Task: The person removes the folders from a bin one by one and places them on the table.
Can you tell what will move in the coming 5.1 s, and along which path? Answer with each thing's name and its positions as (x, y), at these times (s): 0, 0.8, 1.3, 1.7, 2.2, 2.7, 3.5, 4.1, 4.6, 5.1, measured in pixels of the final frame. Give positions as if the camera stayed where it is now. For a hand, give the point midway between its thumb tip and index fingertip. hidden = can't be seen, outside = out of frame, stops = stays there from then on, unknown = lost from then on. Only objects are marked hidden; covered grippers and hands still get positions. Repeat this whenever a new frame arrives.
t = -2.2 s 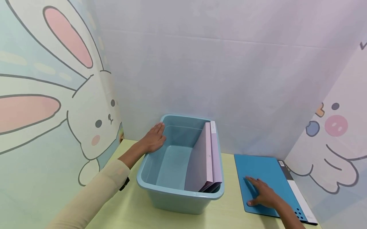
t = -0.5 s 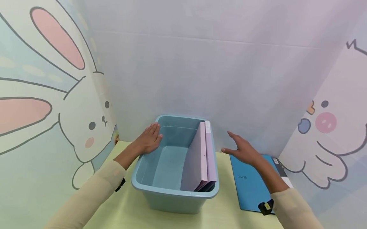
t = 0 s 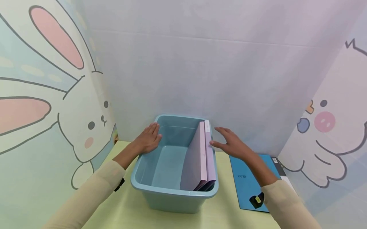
pink folder: (195, 160) (192, 161) (188, 159) (186, 159) (189, 160) (191, 160) (192, 154) (199, 150) (210, 149) (223, 151)
right hand: (214, 136) (198, 141) (188, 140) (184, 142) (184, 146) (189, 144) (198, 135) (214, 135) (228, 137) (243, 140)

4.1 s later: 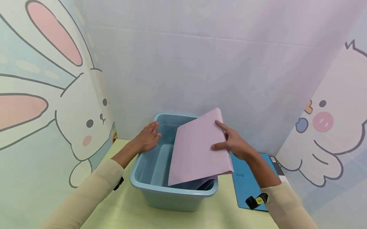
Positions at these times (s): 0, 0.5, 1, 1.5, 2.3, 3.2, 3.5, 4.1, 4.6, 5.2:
pink folder: (198, 149) (210, 149) (222, 151) (235, 150) (251, 152) (248, 167) (243, 174) (240, 181) stops
right hand: (214, 134) (228, 136) (243, 140) (257, 139) (276, 143) (269, 160) (262, 165) (254, 173) (257, 180) (262, 186)

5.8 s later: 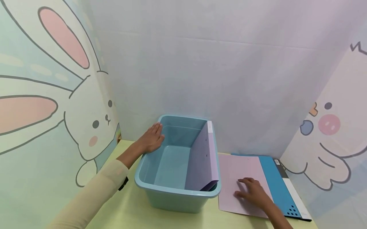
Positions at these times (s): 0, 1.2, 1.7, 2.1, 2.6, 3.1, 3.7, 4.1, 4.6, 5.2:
pink folder: (244, 184) (251, 184) stops
right hand: (238, 190) (230, 195) (232, 195) (231, 195) (231, 195) (232, 188) (231, 156) (228, 148) (224, 143) (221, 141)

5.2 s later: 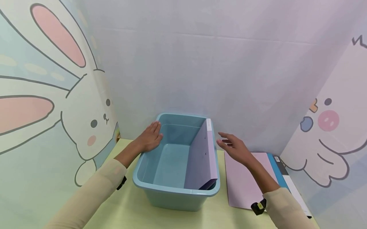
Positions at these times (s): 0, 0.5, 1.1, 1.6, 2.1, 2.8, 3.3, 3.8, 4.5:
purple folder: (201, 158) (201, 158) (196, 156) (192, 155) (192, 155) (195, 154) (194, 153) (197, 153) (198, 151)
right hand: (219, 139) (214, 139) (206, 138) (197, 137) (190, 138) (194, 139) (196, 137) (199, 137) (208, 130)

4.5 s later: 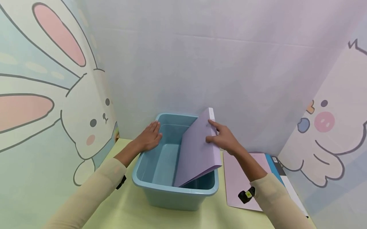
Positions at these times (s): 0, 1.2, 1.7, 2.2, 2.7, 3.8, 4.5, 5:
purple folder: (197, 151) (207, 146) (218, 145) (232, 146) (244, 146) (256, 155) (247, 169) (239, 177)
right hand: (208, 130) (230, 129) (241, 130) (256, 133) (271, 135) (286, 146) (271, 158) (260, 166)

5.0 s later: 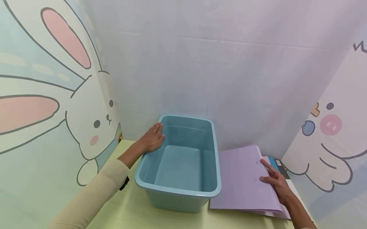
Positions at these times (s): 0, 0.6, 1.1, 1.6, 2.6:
right hand: (264, 169) (260, 181) (260, 184) (238, 182) (236, 189)

